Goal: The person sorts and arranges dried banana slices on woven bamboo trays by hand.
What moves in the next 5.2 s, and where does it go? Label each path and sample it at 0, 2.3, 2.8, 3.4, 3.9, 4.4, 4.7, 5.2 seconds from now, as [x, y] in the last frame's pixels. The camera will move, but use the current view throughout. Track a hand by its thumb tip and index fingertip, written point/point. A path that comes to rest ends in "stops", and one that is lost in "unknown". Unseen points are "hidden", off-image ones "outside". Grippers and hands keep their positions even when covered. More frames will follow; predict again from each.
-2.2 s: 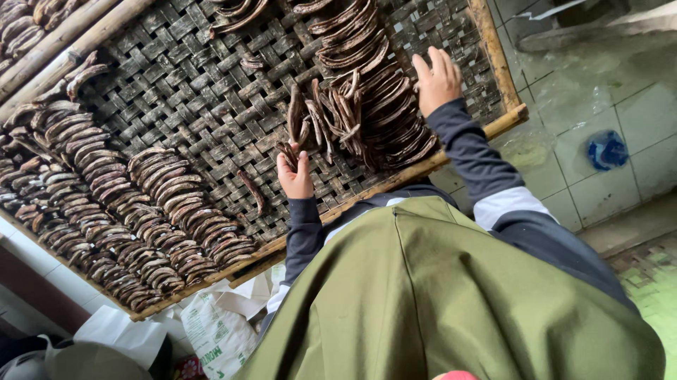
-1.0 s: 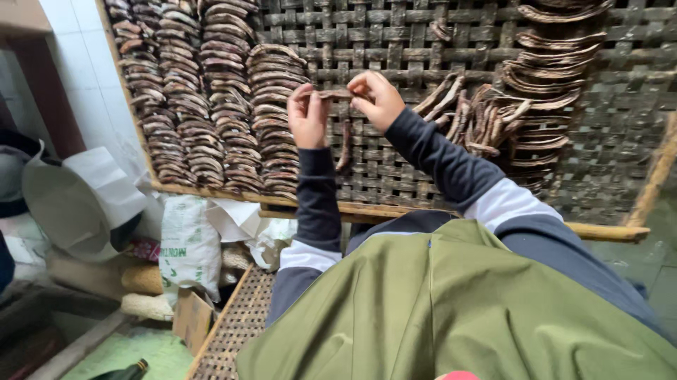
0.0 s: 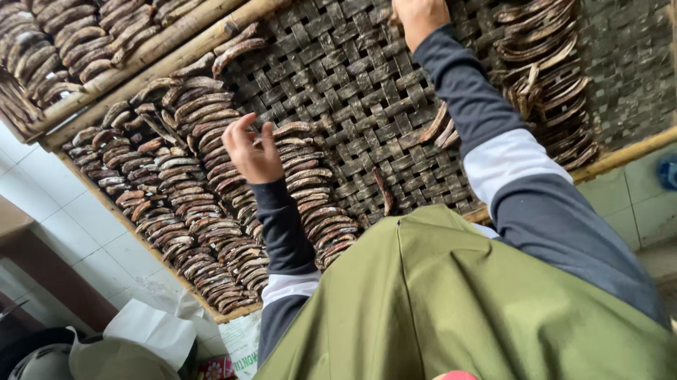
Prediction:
curved dried banana slice: hidden hidden hidden [267, 98] [263, 116] [283, 123] stops
small bunch of dried banana slices: hidden hidden hidden [289, 84] [289, 101] [270, 101] [269, 94] [267, 101]
left hand: [264, 119]/[248, 116] [267, 149]/[261, 143] [294, 116]/[277, 102] [259, 115]/[237, 100] [246, 122]/[241, 116] [277, 108]/[257, 90] [269, 101]/[244, 85] [245, 106]/[240, 102]

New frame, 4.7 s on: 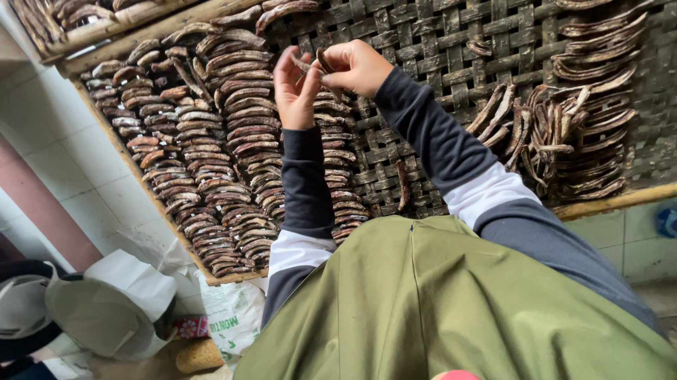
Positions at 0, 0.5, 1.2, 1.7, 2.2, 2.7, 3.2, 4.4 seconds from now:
long curved dried banana slice: hidden hidden hidden hidden hidden hidden [348, 54] [310, 57]
dark dried banana slice: hidden hidden hidden hidden hidden hidden [298, 46] [277, 42]
left hand: [312, 73]/[289, 51] [283, 74]/[279, 68] [301, 75]/[290, 60] [286, 67]/[285, 64] [297, 69]/[293, 58] [407, 77]/[376, 28] [314, 68]/[319, 54] [283, 55]/[273, 40]
right hand: [325, 83]/[317, 72] [322, 86]/[327, 67] [330, 69]/[315, 57] [388, 21]/[384, 15] unknown

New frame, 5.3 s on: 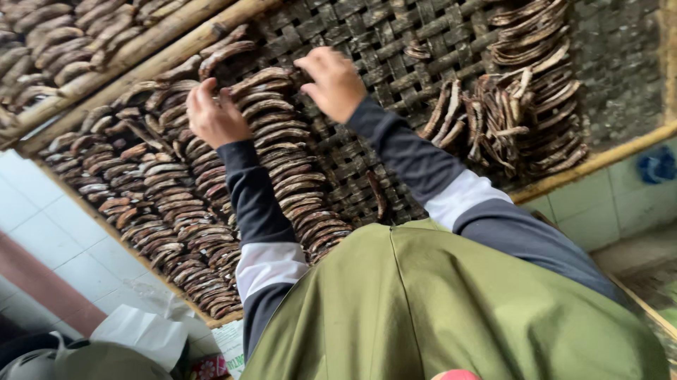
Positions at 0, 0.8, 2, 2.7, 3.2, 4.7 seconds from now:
few pale dried banana slices: [444, 113] [388, 132] [251, 65] [240, 70] [263, 62] hidden
left hand: [221, 92]/[213, 86] [395, 150]/[383, 122] [226, 76]/[218, 69] [237, 74]/[225, 67] [242, 66]/[237, 57] [221, 83]/[199, 79]
right hand: [311, 86]/[308, 63] [391, 136]/[382, 118] [262, 54]/[268, 49] [253, 68]/[240, 52] [302, 39]/[302, 33] [393, 129]/[389, 129]

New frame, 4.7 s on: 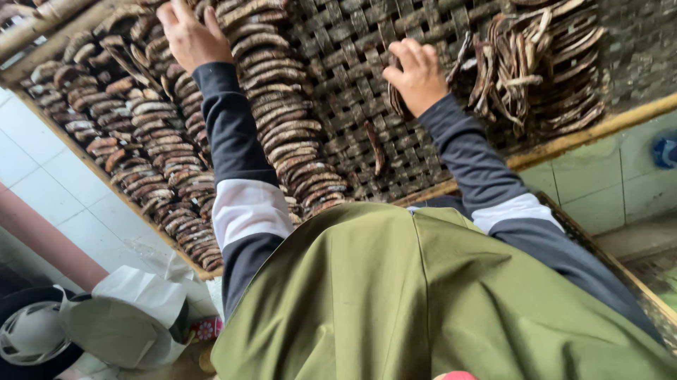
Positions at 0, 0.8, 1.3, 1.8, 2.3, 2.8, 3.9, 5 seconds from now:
dark reddish dried banana slice: [377, 148] [380, 179] [392, 228] [420, 261] stops
slender dried banana slice: [394, 90] [421, 242] [410, 288] [433, 319] [447, 367] [439, 301] [445, 314] [445, 314]
left hand: [208, 6]/outside [403, 175]/[361, 160] [374, 202]/[369, 199] [364, 209]/[351, 208] [390, 206]/[381, 198] [368, 184]/[360, 177] [378, 193]/[372, 186] [369, 192]/[357, 186]
right hand: [395, 69]/[391, 69] [391, 172]/[390, 160] [399, 194]/[387, 191] [394, 194]/[390, 188] [398, 204]/[397, 198] [400, 189]/[395, 181] unknown

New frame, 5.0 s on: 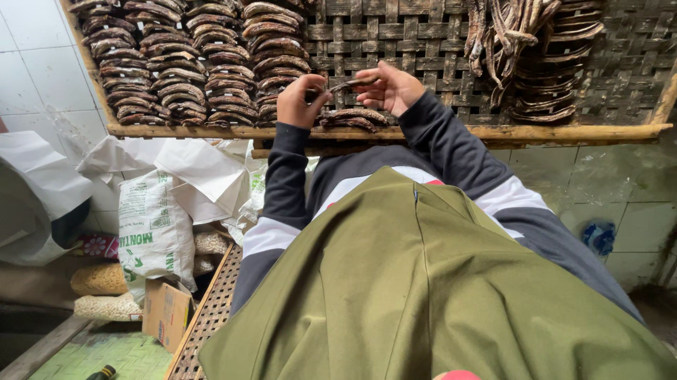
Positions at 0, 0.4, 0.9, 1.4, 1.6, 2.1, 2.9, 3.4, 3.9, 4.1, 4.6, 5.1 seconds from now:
pale-patched dried banana slice: [344, 87] [346, 102] stops
dark thin dried banana slice: [363, 81] [370, 96] [365, 96] [340, 81] [342, 85] [348, 91] [349, 97] stops
short brown dried banana slice: hidden hidden hidden hidden hidden hidden hidden [369, 42] [328, 76] [325, 80] [347, 86] [353, 85]
reddish curved dried banana slice: hidden hidden hidden hidden hidden hidden hidden [368, 42] [308, 84] [266, 78] [336, 78] [357, 46]
left hand: [330, 92]/[320, 78] [335, 104]/[330, 95] [315, 87]/[308, 76] [326, 83]/[322, 72] [322, 86]/[322, 77] [330, 94]/[331, 82] [336, 89]/[335, 81] [385, 79]/[368, 43] [299, 90]/[299, 72] [268, 91]/[266, 75] [324, 84]/[323, 72] [331, 56]/[334, 37]
right hand: [375, 75]/[361, 77] [364, 103]/[356, 96] [354, 108]/[357, 90] [359, 85]/[353, 81] [361, 87]/[357, 78] [377, 89]/[368, 87] [456, 23]/outside [381, 59]/[378, 41] [351, 77]/[347, 64] [340, 81]/[336, 74] [371, 83]/[358, 75] [356, 69]/[361, 48]

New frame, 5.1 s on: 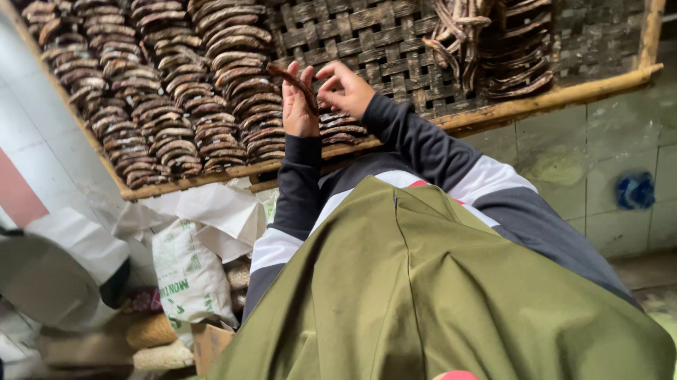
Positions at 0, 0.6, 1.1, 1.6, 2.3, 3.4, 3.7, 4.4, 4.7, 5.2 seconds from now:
reddish curved dried banana slice: [296, 83] [341, 80] [341, 95] [341, 95] hidden hidden hidden hidden hidden hidden
handful of dried banana slices: [455, 32] [455, 32] [468, 17] [424, 16] [273, 103] [302, 109] [306, 113] [238, 134] [248, 108] [273, 80]
narrow dried banana slice: hidden hidden hidden hidden hidden hidden hidden [273, 115] [293, 88] [314, 79]
left hand: [297, 86]/[296, 67] [298, 88]/[284, 73] [305, 100]/[301, 91] [371, 68]/[364, 50] [289, 92]/[292, 87] [302, 99]/[305, 98] [307, 101]/[307, 97] [249, 122]/[237, 116] [264, 95]/[253, 85] [287, 85]/[273, 78]
right hand: [321, 92]/[321, 71] [335, 89]/[329, 75] [408, 42]/[425, 14] [419, 52]/[420, 32] [312, 123]/[303, 104] [385, 127]/[382, 122] [344, 108]/[340, 94] [331, 84]/[326, 84] [314, 97]/[300, 75] [337, 71]/[334, 65]

